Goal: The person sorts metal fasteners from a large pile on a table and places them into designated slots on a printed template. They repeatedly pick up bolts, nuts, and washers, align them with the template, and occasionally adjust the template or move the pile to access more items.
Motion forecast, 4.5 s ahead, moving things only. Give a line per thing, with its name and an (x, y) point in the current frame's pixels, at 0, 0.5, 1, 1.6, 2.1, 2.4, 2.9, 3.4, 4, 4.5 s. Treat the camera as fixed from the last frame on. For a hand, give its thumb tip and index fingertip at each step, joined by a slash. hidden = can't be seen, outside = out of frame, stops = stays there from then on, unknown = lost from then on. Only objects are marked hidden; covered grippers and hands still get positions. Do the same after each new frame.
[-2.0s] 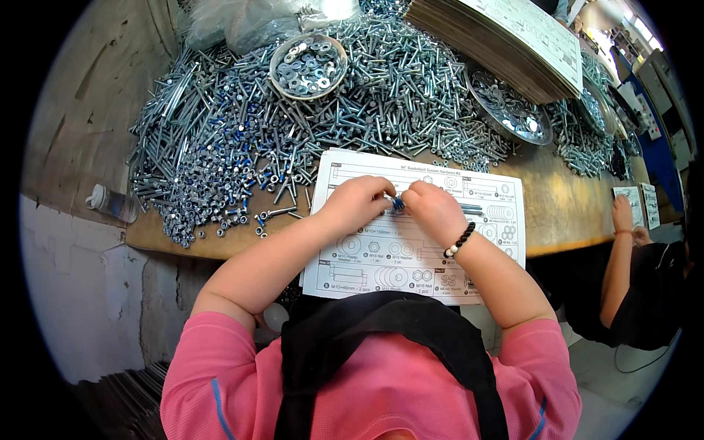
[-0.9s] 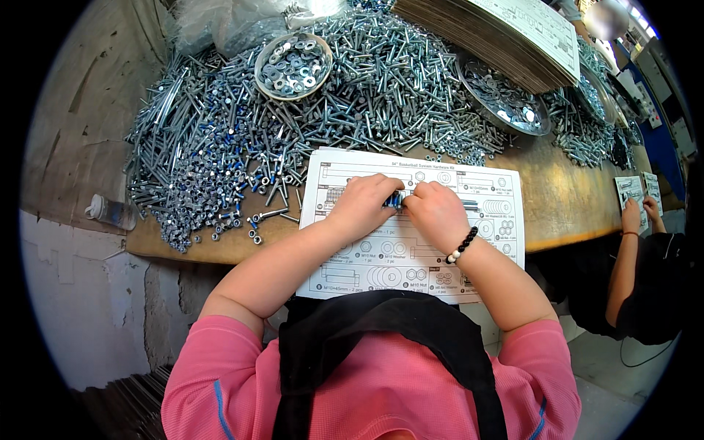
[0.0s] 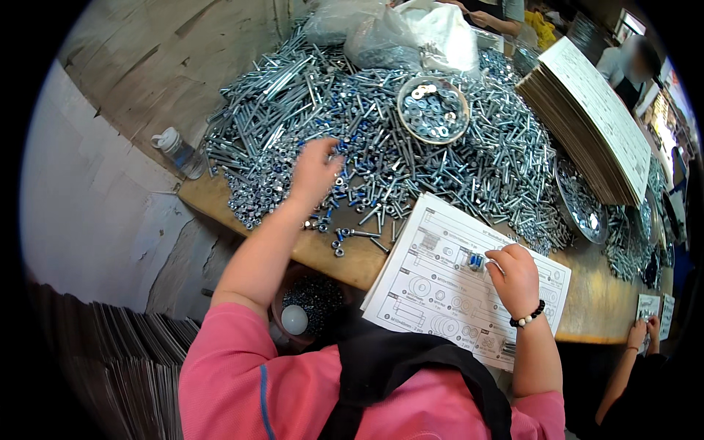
long hex bolt: hidden hidden hidden hidden (379, 117) (457, 196) (457, 230) stops
long hex bolt: hidden hidden hidden hidden (389, 142) (465, 208) (514, 228) (494, 319) (500, 320) (503, 320)
left hand: (340, 160)/(334, 143) (229, 160)/(238, 151) (235, 160)/(234, 157) (239, 174)/(243, 166) (352, 109)/(348, 98) (446, 192)/(446, 187) (426, 219)/(432, 212) (448, 241)/(459, 224) (463, 313)/(470, 304) (463, 313)/(475, 298)
right hand: (490, 266)/(491, 257) (486, 267)/(487, 257) (478, 265)/(480, 255) (477, 267)/(478, 257) (470, 208)/(487, 163) (484, 226)/(482, 209) (523, 248)/(523, 237) (507, 327)/(509, 322) (530, 333)/(532, 330) (535, 323)/(536, 321)

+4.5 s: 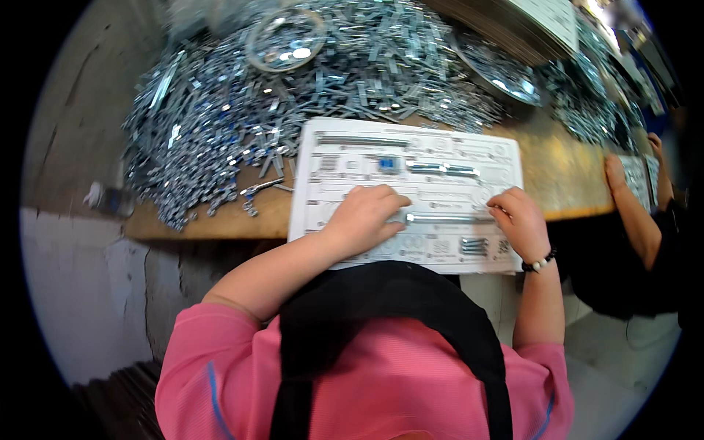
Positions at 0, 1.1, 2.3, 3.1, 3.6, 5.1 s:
hex lock nut: hidden hidden (431, 120) (415, 143) stops
hex lock nut: hidden hidden (244, 208) (244, 197) (363, 213) (360, 215)
left hand: (399, 225)/(405, 204) (226, 211)/(219, 194) (252, 212)/(244, 195) (245, 204)/(242, 191) (356, 221)/(361, 206) (348, 204)/(346, 180)
right hand: (494, 211)/(493, 208) (268, 203)/(271, 202) (431, 129)/(425, 119) (508, 210)/(507, 203) (509, 211)/(510, 195) (473, 207)/(473, 194)

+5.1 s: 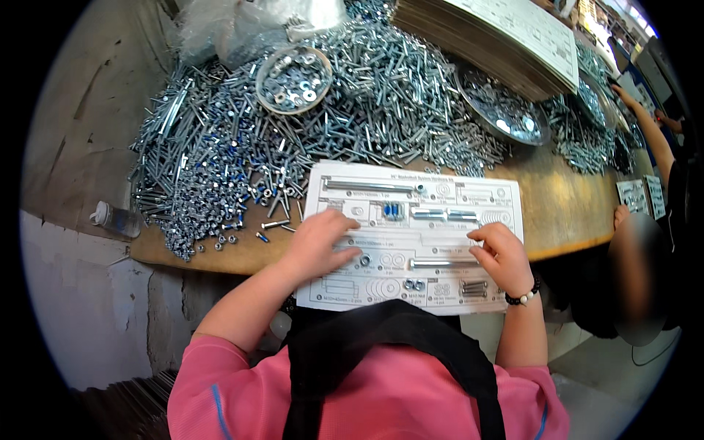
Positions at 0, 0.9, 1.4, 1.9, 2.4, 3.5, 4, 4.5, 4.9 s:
small flat washers: hidden hidden (394, 154) (454, 168) (442, 188) stops
pair of flat washers: hidden hidden (383, 151) (386, 184) (381, 239) (404, 261) (392, 260) stops
left hand: (354, 247)/(352, 225) (310, 85)/(310, 78) (380, 156)/(377, 144) (377, 190)/(380, 176) (373, 242)/(373, 235) (370, 263)/(380, 260) (342, 234)/(350, 223) stops
right hand: (474, 252)/(474, 239) (430, 238)/(428, 226) (391, 166)/(398, 153) (451, 171)/(450, 167) (444, 187)/(449, 184) (423, 254)/(413, 250) (520, 144)/(523, 136) (500, 134)/(486, 106) (491, 124)/(484, 106)

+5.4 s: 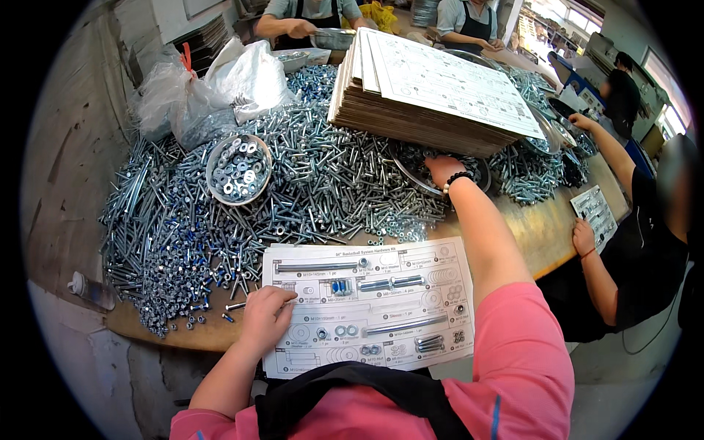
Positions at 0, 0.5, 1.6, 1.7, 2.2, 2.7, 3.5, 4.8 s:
handful of wide washers: hidden hidden (461, 162) (460, 159) (409, 208) (373, 267) (403, 311) (420, 317)
left hand: (290, 307)/(293, 299) (291, 306)/(293, 298) (297, 306)/(299, 298) (297, 305)/(300, 297) (341, 283)/(346, 260) (364, 276)/(376, 252) (385, 322)/(405, 301) (401, 323)/(425, 306)
right hand: (432, 171)/(429, 164) (435, 185)/(431, 171) (471, 149)/(463, 147) (469, 148)/(461, 144) (422, 192)/(410, 188) (395, 246)/(370, 240) (394, 326)/(382, 302) (410, 329)/(403, 310)

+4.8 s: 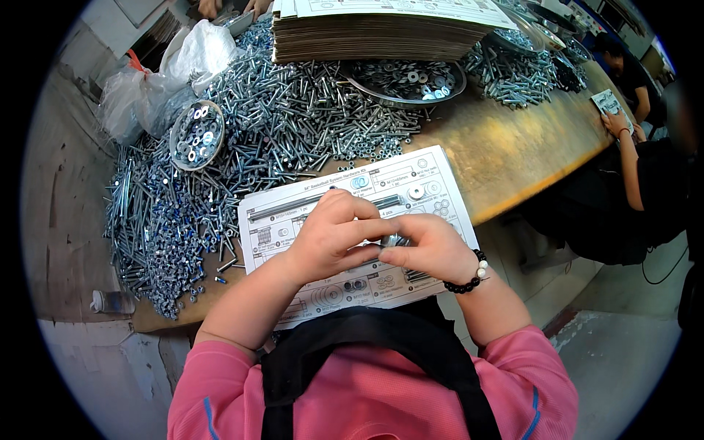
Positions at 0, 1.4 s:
handful of wide washers: (393, 241) (462, 263)
left hand: (374, 250)/(392, 227) (310, 196)/(308, 177)
right hand: (380, 257)/(375, 236) (453, 242)/(443, 241)

